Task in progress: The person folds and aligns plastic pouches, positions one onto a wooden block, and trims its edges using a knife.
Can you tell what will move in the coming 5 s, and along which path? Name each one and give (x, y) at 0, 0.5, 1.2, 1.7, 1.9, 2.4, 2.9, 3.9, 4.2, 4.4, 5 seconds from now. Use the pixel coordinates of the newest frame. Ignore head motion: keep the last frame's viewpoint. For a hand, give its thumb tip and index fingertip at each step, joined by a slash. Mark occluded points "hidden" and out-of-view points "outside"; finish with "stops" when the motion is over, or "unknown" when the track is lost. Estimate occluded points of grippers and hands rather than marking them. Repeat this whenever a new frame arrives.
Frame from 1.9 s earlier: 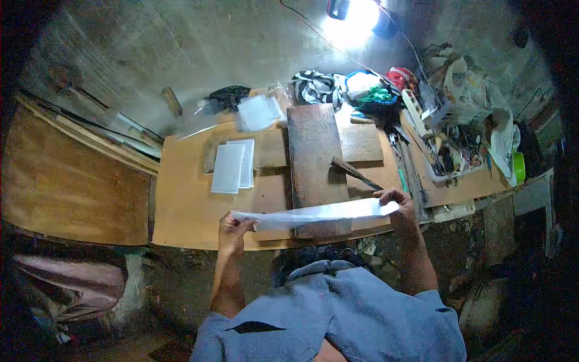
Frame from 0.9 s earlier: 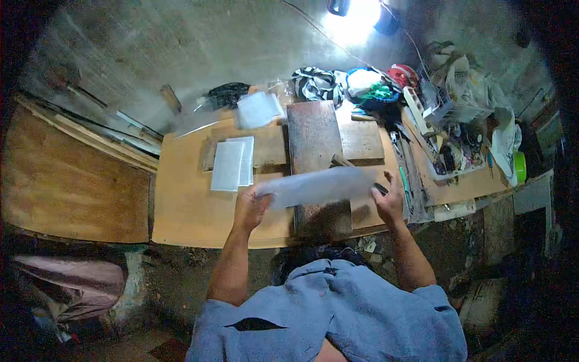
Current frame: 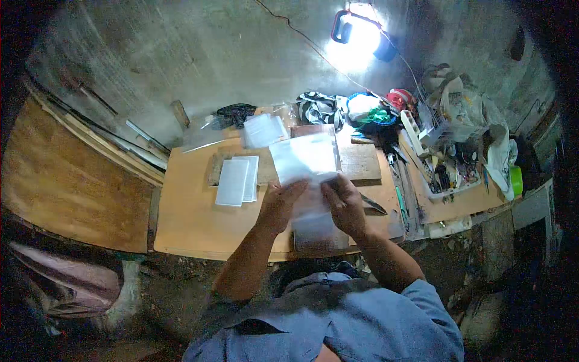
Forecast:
clear plastic pouches, bundled: (309, 176) (308, 187) (310, 196) (287, 189) (270, 193) (283, 206) (315, 229) (318, 220) (316, 222) (317, 228) (311, 201)
left hand: (305, 182)/(308, 180) (303, 193)/(308, 192) (305, 188)/(311, 190) (265, 172)/(268, 166) (227, 173)/(231, 163) (219, 194)/(225, 199) (250, 229)/(252, 221) (267, 218)/(267, 213) (296, 207)/(296, 203) (305, 210)/(305, 204) (304, 199)/(308, 193)
right hand: (325, 187)/(322, 184) (326, 181)/(326, 180) (327, 179)/(325, 180) (313, 219)/(316, 205) (328, 225)/(331, 213) (346, 220)/(343, 214) (377, 224)/(376, 224) (377, 217)/(377, 211) (335, 219)/(340, 192) (312, 213)/(314, 194) (329, 185)/(329, 182)

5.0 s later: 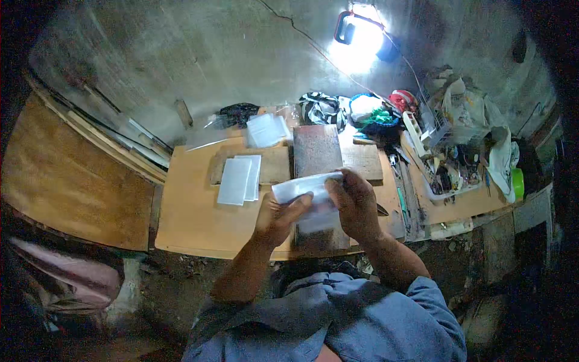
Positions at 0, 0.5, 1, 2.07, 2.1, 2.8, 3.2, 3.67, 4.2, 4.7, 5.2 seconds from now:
clear plastic pouches, bundled: (313, 199) (312, 201) (310, 204) (331, 211) (335, 221) (309, 232) (313, 228) stops
left hand: (306, 197)/(310, 191) (308, 196)/(312, 192) (296, 192)/(308, 191) (313, 223)/(317, 214) (311, 221)/(314, 212) (299, 232)/(305, 219) (270, 217)/(290, 200) (312, 227)/(307, 224) (304, 224)/(306, 226) (311, 229)/(312, 229) (312, 227)/(313, 226)
right hand: (331, 183)/(331, 180) (326, 185)/(326, 177) (331, 185)/(330, 179) (371, 181)/(365, 166) (372, 190)/(368, 173) (335, 206)/(330, 201) (338, 207)/(334, 206) (336, 213)/(334, 211) (334, 215)/(332, 210) (329, 218)/(330, 220) (325, 222)/(326, 220)

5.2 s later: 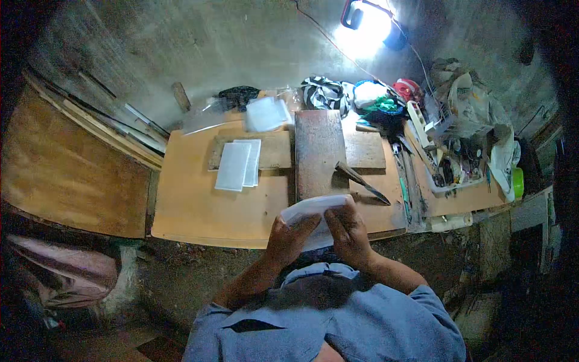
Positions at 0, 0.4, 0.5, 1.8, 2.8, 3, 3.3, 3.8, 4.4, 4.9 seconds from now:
clear plastic pouches, bundled: (318, 218) (314, 214) (307, 210) (297, 208) (316, 222) (317, 220) (316, 211) (318, 197) stops
left hand: (317, 216)/(317, 215) (313, 210)/(315, 208) (304, 204)/(306, 200) (287, 197)/(289, 193) (315, 216)/(318, 214) (317, 212)/(318, 210) (316, 196)/(317, 197) (316, 198)/(309, 180) (329, 199)/(326, 178) (325, 196)/(327, 174)
right hand: (330, 212)/(332, 209) (325, 212)/(328, 201) (324, 215)/(329, 200) (338, 230)/(336, 218) (334, 203)/(334, 206) (334, 200)/(334, 202) (335, 186)/(335, 189) (334, 172)/(335, 175) (333, 169)/(337, 168) (334, 168)/(337, 169)

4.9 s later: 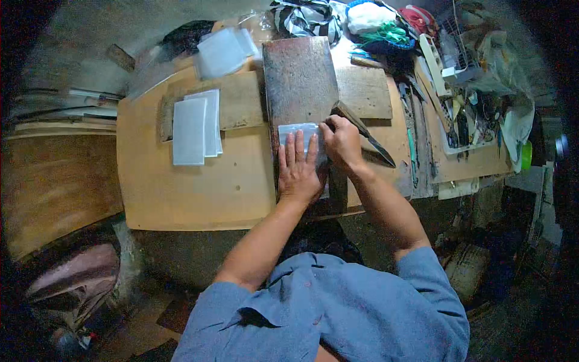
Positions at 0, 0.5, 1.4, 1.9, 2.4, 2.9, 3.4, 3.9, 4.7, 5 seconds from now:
wooden-handled knife: (365, 134) (367, 136) (375, 128) (341, 129) (334, 130) (334, 138) (319, 129) (339, 131) (359, 135) (330, 147)
left hand: (312, 163)/(315, 135) (316, 161)/(314, 134) (325, 164)/(315, 134) (324, 163)/(313, 135) (324, 165)/(316, 140) (324, 167)/(316, 144) (320, 168)/(312, 146) (324, 167)/(317, 140) (323, 166)/(318, 141) (324, 169)/(317, 148)
right hand: (323, 124)/(328, 123) (335, 125)/(339, 112) (440, 148)/(381, 97) (368, 138)/(329, 101) (350, 141)/(317, 112) (379, 165)/(327, 130) (340, 133)/(305, 120) (358, 139)/(323, 121) (391, 143)/(349, 117) (365, 169)/(314, 138)

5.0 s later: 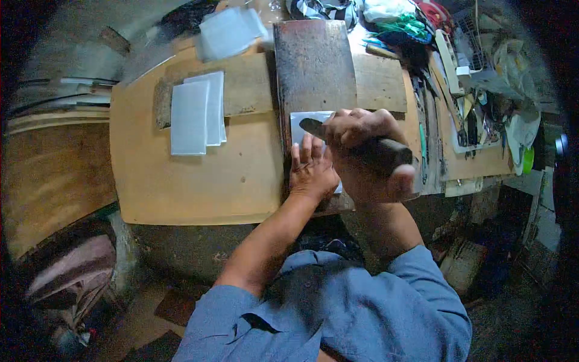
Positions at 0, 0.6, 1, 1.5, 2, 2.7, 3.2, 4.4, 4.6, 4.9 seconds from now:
wooden-handled knife: (355, 142) (362, 128) (376, 131) (385, 129) (334, 141) (366, 130) (383, 137) (350, 147) (364, 160) (371, 153)
left hand: (338, 162)/(331, 140) (337, 160)/(333, 136) (336, 159)/(333, 134) (335, 163)/(337, 142) (339, 167)/(328, 150) (336, 161)/(335, 143) (335, 161)/(336, 141) (336, 175)/(333, 156) stops
right hand: (415, 179)/(352, 135) (413, 147)/(362, 115) (412, 151)/(375, 116) (428, 149)/(384, 115) (382, 165)/(334, 137) (409, 140)/(367, 116) (421, 152)/(380, 124) (391, 158)/(349, 135) (417, 182)/(359, 147) (408, 174)/(369, 139)

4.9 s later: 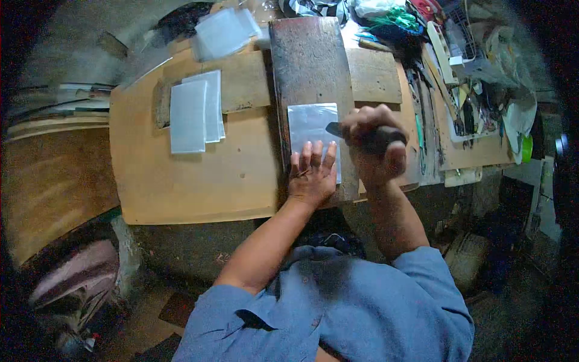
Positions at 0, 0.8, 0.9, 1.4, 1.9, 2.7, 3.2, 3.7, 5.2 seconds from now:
wooden-handled knife: (365, 135) (329, 147) (332, 142) (360, 141) (382, 143) (331, 158) (362, 163) (377, 162) (355, 174)
left hand: (331, 165)/(332, 145) (334, 176)/(327, 151) (337, 175)/(329, 152) (332, 167)/(331, 148) (332, 168)/(334, 148) (332, 185)/(326, 168) (328, 181)/(333, 162) (329, 180)/(335, 161) (331, 183)/(333, 169)
right hand: (402, 152)/(363, 123) (357, 162)/(317, 143) (371, 156)/(321, 138) (397, 160)/(361, 132) (420, 159)/(379, 133) (370, 177)/(325, 150) (394, 170)/(354, 139) (420, 178)/(372, 153) (396, 194)/(352, 164)

